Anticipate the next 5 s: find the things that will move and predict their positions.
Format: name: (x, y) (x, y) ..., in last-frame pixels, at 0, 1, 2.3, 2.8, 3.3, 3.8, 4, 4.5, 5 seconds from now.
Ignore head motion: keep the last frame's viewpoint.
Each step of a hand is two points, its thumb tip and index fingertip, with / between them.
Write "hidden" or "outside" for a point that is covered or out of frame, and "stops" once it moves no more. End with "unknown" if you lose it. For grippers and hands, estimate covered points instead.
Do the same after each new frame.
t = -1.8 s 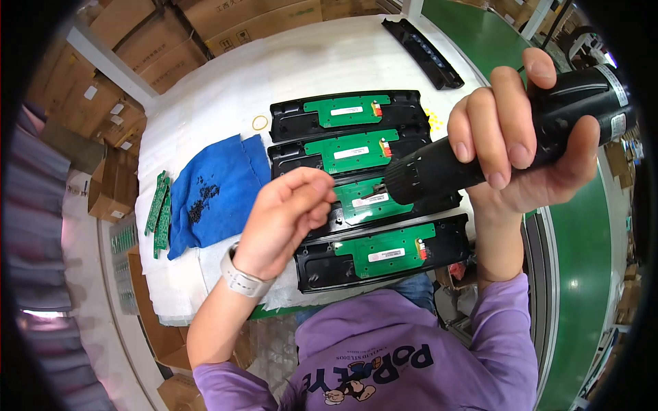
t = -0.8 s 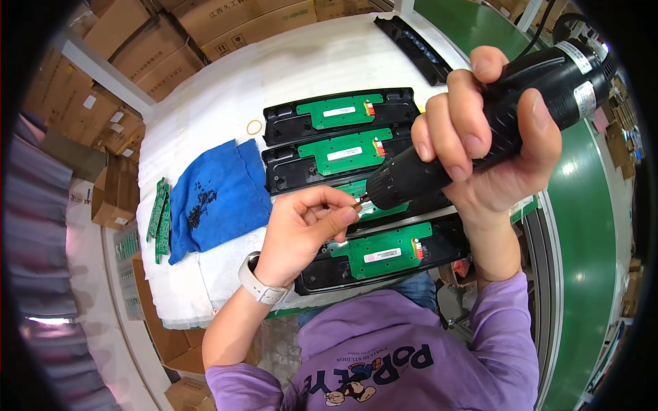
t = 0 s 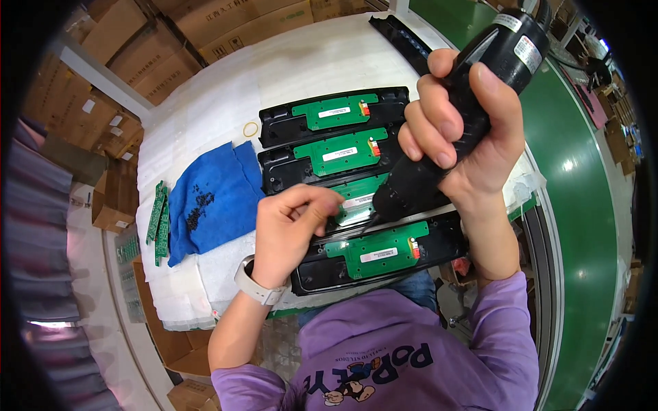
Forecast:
black electric screwdriver: (463, 118) (457, 119) (346, 56) (301, 95) (283, 97) (302, 93) (347, 78) (357, 82) (345, 93)
left hand: (334, 199)/(338, 206) (320, 195)/(327, 187) (284, 192)/(288, 180) (253, 171)/(263, 159) (252, 170)/(268, 172) (284, 174)/(283, 173) (285, 176)/(290, 178) (290, 178)/(298, 187) (305, 191)/(304, 193)
right hand: (482, 66)/(445, 68) (393, 165)/(402, 143) outside (273, 115)/(266, 108) (244, 151)/(260, 134) (268, 133)/(262, 124) outside/(316, 10) outside/(333, 4) outside/(308, 26)

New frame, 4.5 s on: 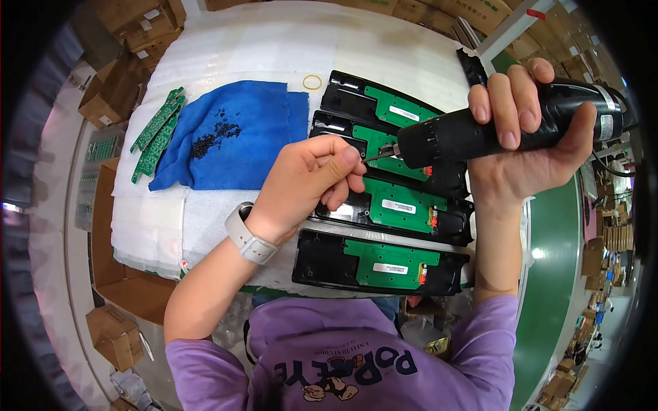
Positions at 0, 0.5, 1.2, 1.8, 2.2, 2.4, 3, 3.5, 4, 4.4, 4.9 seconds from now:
black electric screwdriver: (509, 127) (499, 130) (519, 153) (531, 170) (527, 174) (525, 177) (525, 182) (524, 171) (516, 178) (508, 170) (527, 186)
left hand: (359, 157)/(359, 169) (367, 177)/(361, 179) (372, 206)/(376, 188) (373, 211)/(379, 202) (370, 212)/(374, 201) (368, 210)/(371, 201) (367, 210)/(369, 201) (363, 193)/(365, 173) (347, 155)/(361, 160) (361, 169)/(365, 180) (363, 172)/(361, 179)
right hand: (595, 122)/(544, 69) (574, 101)/(518, 63) (578, 156)/(504, 106) (607, 174)/(557, 110) (603, 187)/(553, 120) (598, 191)/(544, 123) (596, 199)/(543, 130) (582, 174)/(522, 125) (518, 195)/(468, 140) (471, 191)/(455, 152) (503, 217)/(468, 152)

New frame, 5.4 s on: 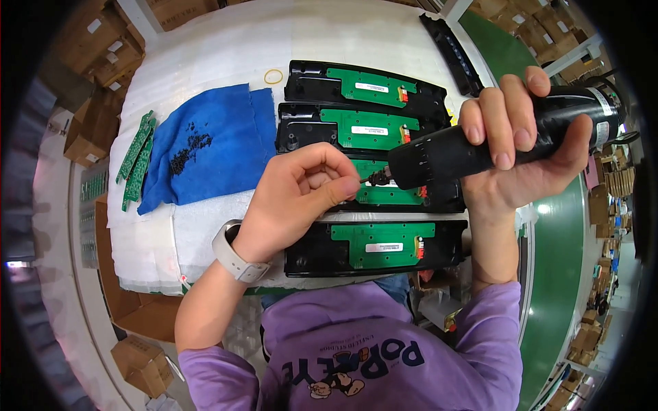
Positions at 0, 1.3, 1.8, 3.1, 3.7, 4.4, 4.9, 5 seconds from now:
black electric screwdriver: (506, 139) (500, 179) (501, 182) (520, 160) (546, 177) (540, 194) (534, 123) (498, 122)
left hand: (354, 182)/(353, 181) (314, 143)/(329, 142) (329, 150)/(343, 155) (363, 190)/(359, 193) (364, 277)/(382, 234) (369, 271)/(388, 228) (374, 252)/(382, 215) (383, 244)/(392, 208)
right hand: (592, 131)/(541, 78) (496, 225)/(430, 145) (518, 214)/(443, 151) (597, 160)/(555, 102) (539, 227)/(487, 160) (520, 252)/(482, 192) (520, 121)/(509, 92) (478, 112)/(491, 89)

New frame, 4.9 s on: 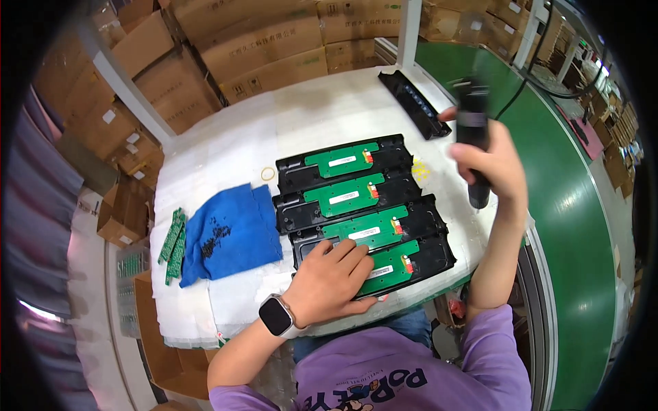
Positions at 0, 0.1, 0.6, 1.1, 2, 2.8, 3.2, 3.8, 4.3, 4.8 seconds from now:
black electric screwdriver: (474, 142) (457, 152) (476, 146) (473, 141) (477, 138) (456, 193) (448, 199) (447, 210) (440, 193) (418, 202)
left hand: (369, 297)/(366, 265) (371, 288)/(369, 258) outside (262, 336)/(269, 321) (207, 219)/(213, 220) (331, 233)/(344, 238) (335, 245)/(345, 240) (331, 244)/(343, 243) (329, 244)/(336, 243) (330, 241)/(334, 239)
right hand: (454, 149)/(448, 123) (434, 152)/(444, 123) (464, 144)/(475, 130) (461, 146)/(473, 127) (459, 131)/(472, 119) (530, 171)/(479, 103) (510, 192)/(461, 126) (509, 211)/(472, 145) (485, 166)/(433, 125) (378, 241)/(379, 200)

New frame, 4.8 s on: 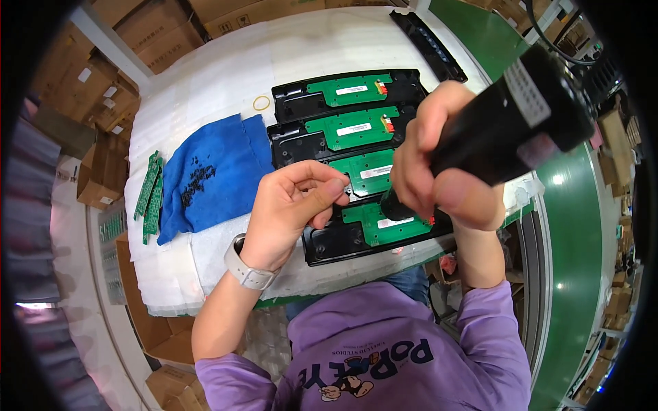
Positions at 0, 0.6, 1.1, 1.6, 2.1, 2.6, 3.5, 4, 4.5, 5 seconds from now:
black electric screwdriver: (488, 139) (487, 160) (503, 158) (506, 182) (482, 175) (472, 195) (468, 227) (494, 163) (520, 152) (525, 141)
left hand: (342, 182)/(345, 180) (350, 183)/(351, 190) (353, 191)/(353, 191) (354, 195)/(353, 193) (341, 175)/(348, 190) (344, 175)/(358, 196) (356, 194)/(360, 185) (365, 213)/(370, 206) (314, 169)/(330, 164) (306, 161)/(324, 161)
right hand: (440, 182)/(430, 130) (446, 208)/(426, 153) (581, 155)/(549, 95) (588, 201)/(560, 126) (495, 212)/(440, 146) (462, 255)/(428, 178) (493, 261)/(451, 194) (575, 151)/(540, 104) (542, 162)/(502, 118) (508, 159)/(478, 120)

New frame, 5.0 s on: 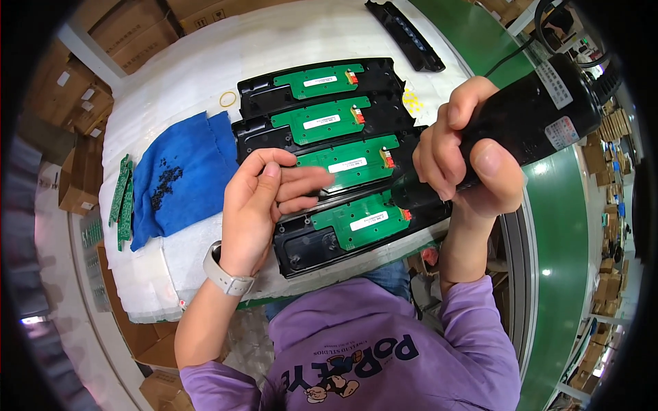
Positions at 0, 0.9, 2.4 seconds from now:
black electric screwdriver: (509, 128) (496, 161) (483, 166)
left hand: (270, 157)/(289, 157) (322, 195)/(323, 200) (327, 201)/(330, 204)
right hand: (489, 149)/(454, 106) (576, 159)/(539, 99) (563, 146)/(536, 99)

